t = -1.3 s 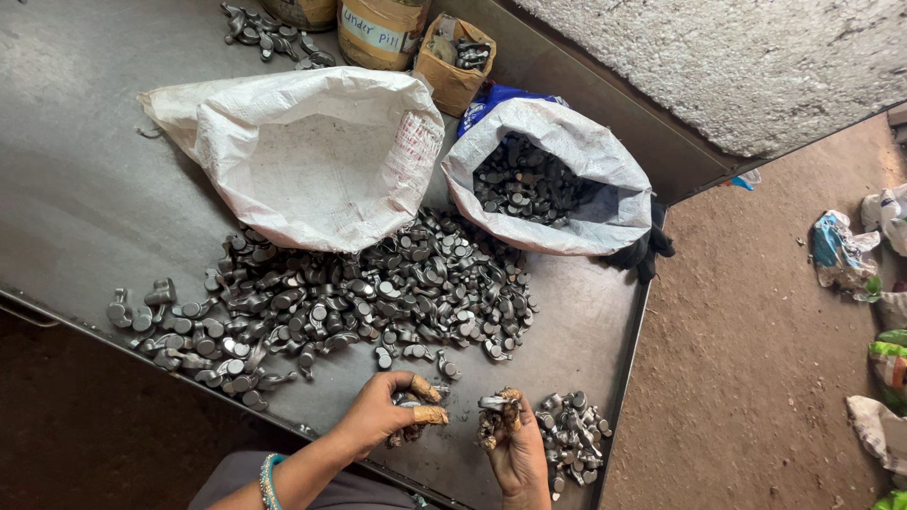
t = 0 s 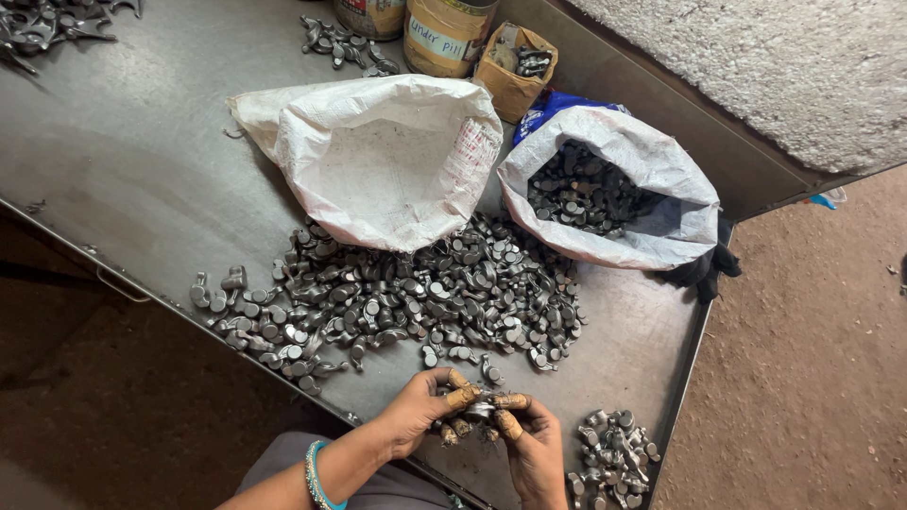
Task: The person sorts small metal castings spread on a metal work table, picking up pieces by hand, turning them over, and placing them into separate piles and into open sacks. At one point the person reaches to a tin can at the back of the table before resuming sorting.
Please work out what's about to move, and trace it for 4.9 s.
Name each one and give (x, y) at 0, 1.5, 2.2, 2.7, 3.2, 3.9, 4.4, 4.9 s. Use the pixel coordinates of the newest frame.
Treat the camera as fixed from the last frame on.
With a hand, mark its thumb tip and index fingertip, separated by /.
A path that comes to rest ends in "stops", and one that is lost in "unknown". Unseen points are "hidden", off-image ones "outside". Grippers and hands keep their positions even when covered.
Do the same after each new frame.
small shiny metal casting: (479, 411) outside hidden hidden hidden hidden hidden hidden
handful of metal castings: (451, 425) outside (302, 145) (350, 238) (394, 383) (449, 392) (425, 385) (435, 393)
small shiny metal casting: hidden hidden hidden (509, 387) (509, 393) (537, 443) (622, 457) hidden
small shiny metal casting: hidden hidden hidden (480, 395) (480, 395) (480, 395) (480, 395) (505, 404)
left hand: (468, 389)/(466, 389) outside outside (375, 224)/(380, 214) (420, 392)/(412, 351) (474, 406)/(469, 376) (447, 397)/(450, 343) (449, 408)/(455, 362)

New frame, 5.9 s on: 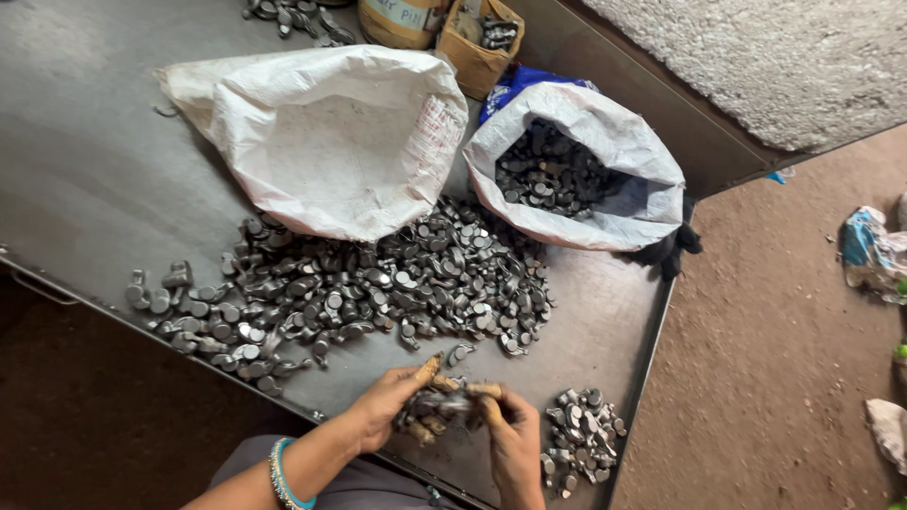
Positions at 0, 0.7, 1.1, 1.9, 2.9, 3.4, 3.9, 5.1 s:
handful of metal castings: (419, 409) (404, 371) (422, 385) (388, 383) (410, 401) (420, 394) (392, 382) (397, 392)
small shiny metal casting: (474, 378) (503, 384) (514, 405) hidden hidden hidden hidden hidden
small shiny metal casting: hidden hidden hidden (464, 355) (506, 388) (453, 367) hidden hidden
small shiny metal casting: hidden hidden hidden hidden hidden hidden (466, 368) (519, 391)
left hand: (430, 366)/(446, 385) (424, 384)/(412, 344) (447, 402)/(441, 361) (405, 350)/(419, 348) (427, 373)/(439, 369) (416, 358)/(443, 370) (399, 345)/(418, 351) (408, 354)/(425, 361)
right hand: (480, 396)/(471, 385) (516, 393)/(513, 372) (520, 411)/(516, 388) (465, 366)/(480, 344) (511, 403)/(523, 378) (472, 387)/(474, 371) (482, 367)/(489, 348) (533, 401)/(533, 379)

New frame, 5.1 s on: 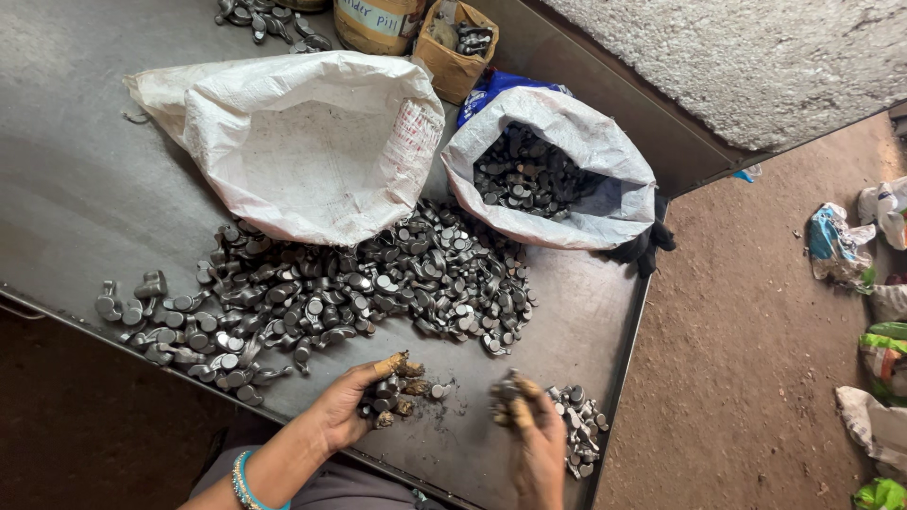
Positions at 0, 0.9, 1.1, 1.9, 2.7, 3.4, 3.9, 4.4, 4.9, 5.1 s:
small shiny metal casting: (441, 390) (478, 385) (490, 394) (572, 380) (574, 371) stops
small shiny metal casting: hidden hidden hidden hidden (475, 380) (487, 381) (496, 392) hidden hidden hidden
small shiny metal casting: hidden hidden hidden hidden hidden hidden hidden hidden (474, 370) (492, 389)
right hand: (519, 402)/(519, 380) (486, 387)/(484, 373) (502, 400)/(497, 392) (565, 393)/(583, 383) (477, 398)/(488, 379) (504, 385)/(509, 373) (515, 388)/(516, 376) (485, 347)/(485, 320) (480, 374)/(482, 357) (502, 394)/(496, 376)

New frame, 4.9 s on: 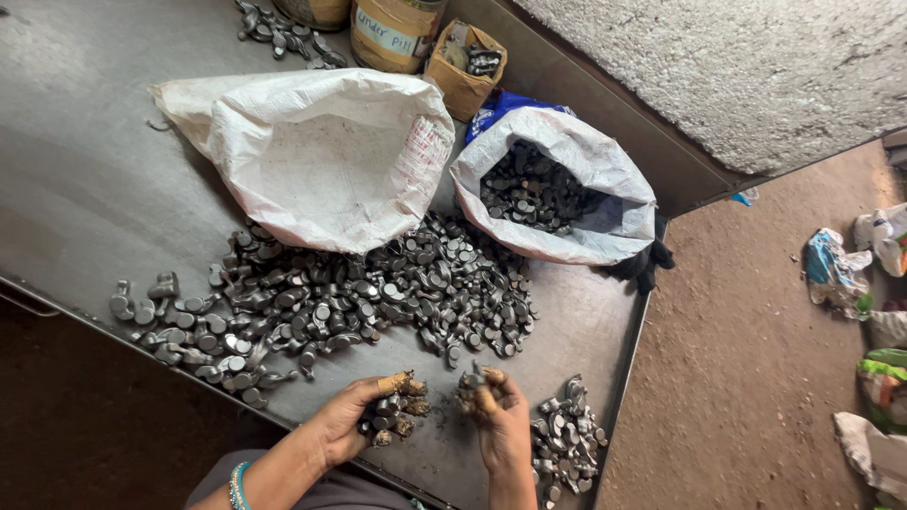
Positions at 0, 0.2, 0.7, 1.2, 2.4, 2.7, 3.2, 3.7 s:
handful of metal castings: (388, 415) (391, 419) (387, 418) (389, 419) (402, 408) (405, 403) (406, 415) (400, 416)
small shiny metal casting: (473, 382) (490, 402) (494, 410) (475, 404) (482, 401) (480, 408) (480, 407) (567, 375)
left hand: (396, 379)/(414, 386) (400, 379)/(419, 390) (396, 379)/(417, 390) (399, 384)/(419, 393) (403, 369)/(428, 383) (400, 365)/(430, 376) (401, 376)/(430, 386) (395, 379)/(423, 391)
right hand: (479, 386)/(482, 370) (500, 407)/(495, 389) (498, 422)/(501, 397) (477, 422)/(487, 400) (499, 415)/(491, 380) (486, 419)/(493, 386) (487, 419)/(493, 388) (559, 373)/(568, 361)

